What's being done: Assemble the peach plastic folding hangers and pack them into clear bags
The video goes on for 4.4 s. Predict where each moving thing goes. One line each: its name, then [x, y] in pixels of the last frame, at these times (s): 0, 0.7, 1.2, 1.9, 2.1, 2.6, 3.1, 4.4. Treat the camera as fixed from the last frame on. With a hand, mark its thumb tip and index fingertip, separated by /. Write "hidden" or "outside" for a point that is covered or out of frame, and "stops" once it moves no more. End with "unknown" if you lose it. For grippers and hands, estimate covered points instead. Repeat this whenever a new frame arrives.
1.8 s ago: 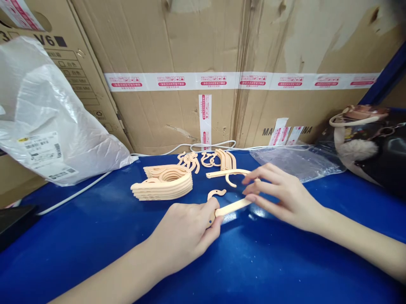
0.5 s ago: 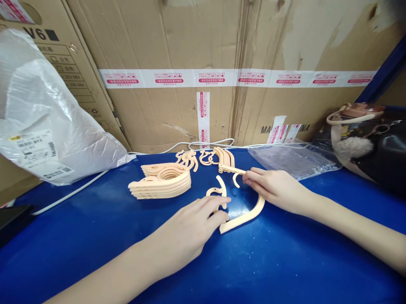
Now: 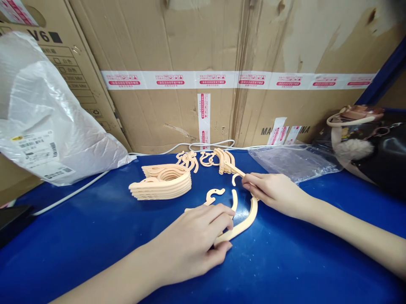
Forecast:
peach folding hanger: [244, 211] [240, 212] [240, 226] [232, 249] [228, 246] [210, 223] [212, 217] [208, 201]
small peach hanger end clip: [210, 198] [210, 198] [210, 198] [224, 174] [247, 171] [249, 195] [246, 194] [244, 200]
left hand: [225, 241]/[232, 236] [220, 240]/[242, 237] [226, 241]/[241, 241] [225, 227]/[222, 224] [220, 228]/[218, 222] [200, 207]/[207, 208] [213, 211]/[219, 205] [225, 212]/[225, 215]
right hand: [246, 186]/[246, 190] [245, 194]/[247, 201] [238, 197]/[230, 197] [238, 168]/[240, 172] [259, 153]/[252, 162] [241, 203]/[232, 193] [240, 194]/[237, 197] [236, 205]/[237, 212]

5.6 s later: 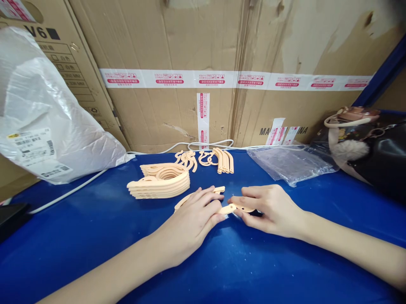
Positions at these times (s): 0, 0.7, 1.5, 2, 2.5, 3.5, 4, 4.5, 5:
peach folding hanger: [206, 203] [206, 205] [210, 212] [217, 217] [219, 220] [229, 221] [230, 219] [224, 200] [224, 199]
small peach hanger end clip: [246, 209] [246, 213] [254, 208] [234, 205] [233, 219] [236, 208] [225, 205] [222, 185] [222, 185]
left hand: [223, 213]/[227, 218] [223, 219]/[226, 220] [214, 209]/[217, 212] [212, 208]/[218, 201] [214, 204]/[217, 198] [205, 213]/[229, 203] [220, 232]/[228, 197] [221, 217]/[219, 186] [223, 222]/[217, 183]
right hand: [237, 209]/[233, 210] [238, 214]/[235, 215] [245, 225]/[245, 219] [254, 220]/[239, 229] [246, 236]/[230, 222] [242, 196]/[239, 207] [239, 203]/[233, 209] [241, 186]/[249, 197] [242, 186]/[246, 197]

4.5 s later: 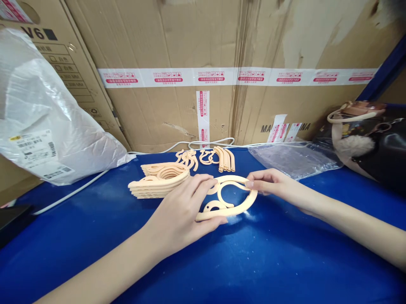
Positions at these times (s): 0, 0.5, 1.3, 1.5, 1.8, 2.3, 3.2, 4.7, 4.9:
peach folding hanger: [226, 198] [226, 197] [225, 196] [225, 197] [225, 198] [224, 198] [161, 166] [160, 173] [160, 173]
left hand: [222, 217]/[220, 185] [225, 221]/[218, 182] [222, 216]/[222, 181] [223, 219]/[223, 182] [221, 219]/[223, 182] [220, 216]/[223, 183] [156, 172]/[161, 154] [149, 167]/[150, 163] [148, 167]/[151, 163]
right hand: [242, 184]/[250, 196] [244, 184]/[248, 196] [243, 184]/[245, 196] [242, 186]/[245, 197] [242, 188]/[244, 198] [241, 188]/[244, 198] [242, 222]/[222, 194] stops

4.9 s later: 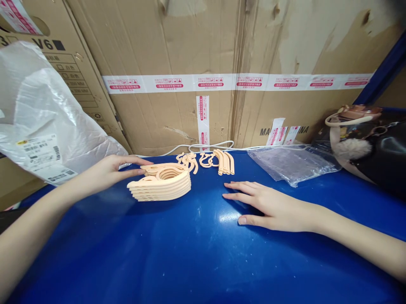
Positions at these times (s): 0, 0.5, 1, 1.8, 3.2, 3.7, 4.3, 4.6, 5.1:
pair of curved peach hanger arms: [230, 160] [230, 160] [230, 160] [230, 160] [230, 183] [228, 215] stops
left hand: [150, 170]/[152, 166] [151, 171]/[151, 163] [154, 168]/[154, 164] [181, 184]/[191, 165] [221, 221]/[228, 197] [211, 219]/[212, 221] [212, 218]/[211, 219] stops

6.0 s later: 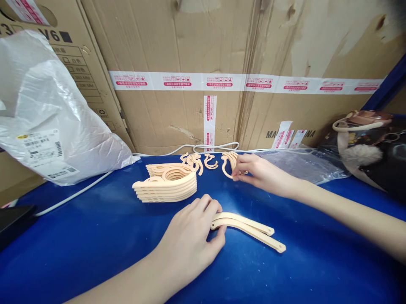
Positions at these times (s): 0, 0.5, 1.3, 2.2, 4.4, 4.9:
peach hanger hook: [226, 171] [245, 195] [245, 197] [247, 201] stops
pair of peach hanger end clips: hidden hidden [196, 159] [196, 156] [225, 160] [218, 171]
left hand: [221, 225]/[221, 221] [227, 221]/[220, 222] [230, 226]/[221, 222] [225, 223]/[218, 223] unknown
right hand: [234, 176]/[234, 180] [256, 201]/[255, 204] [257, 204]/[255, 207] [203, 153]/[195, 152] [237, 167]/[237, 164] [229, 172]/[226, 173]

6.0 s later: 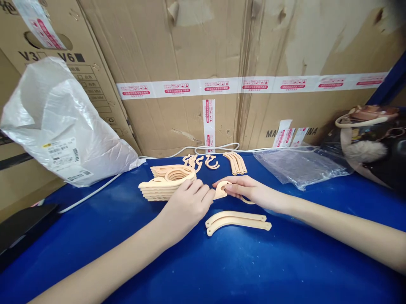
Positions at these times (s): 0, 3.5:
pair of peach hanger end clips: [219, 190] [219, 200]
right hand: [223, 185]/[214, 189] [250, 187]/[237, 187]

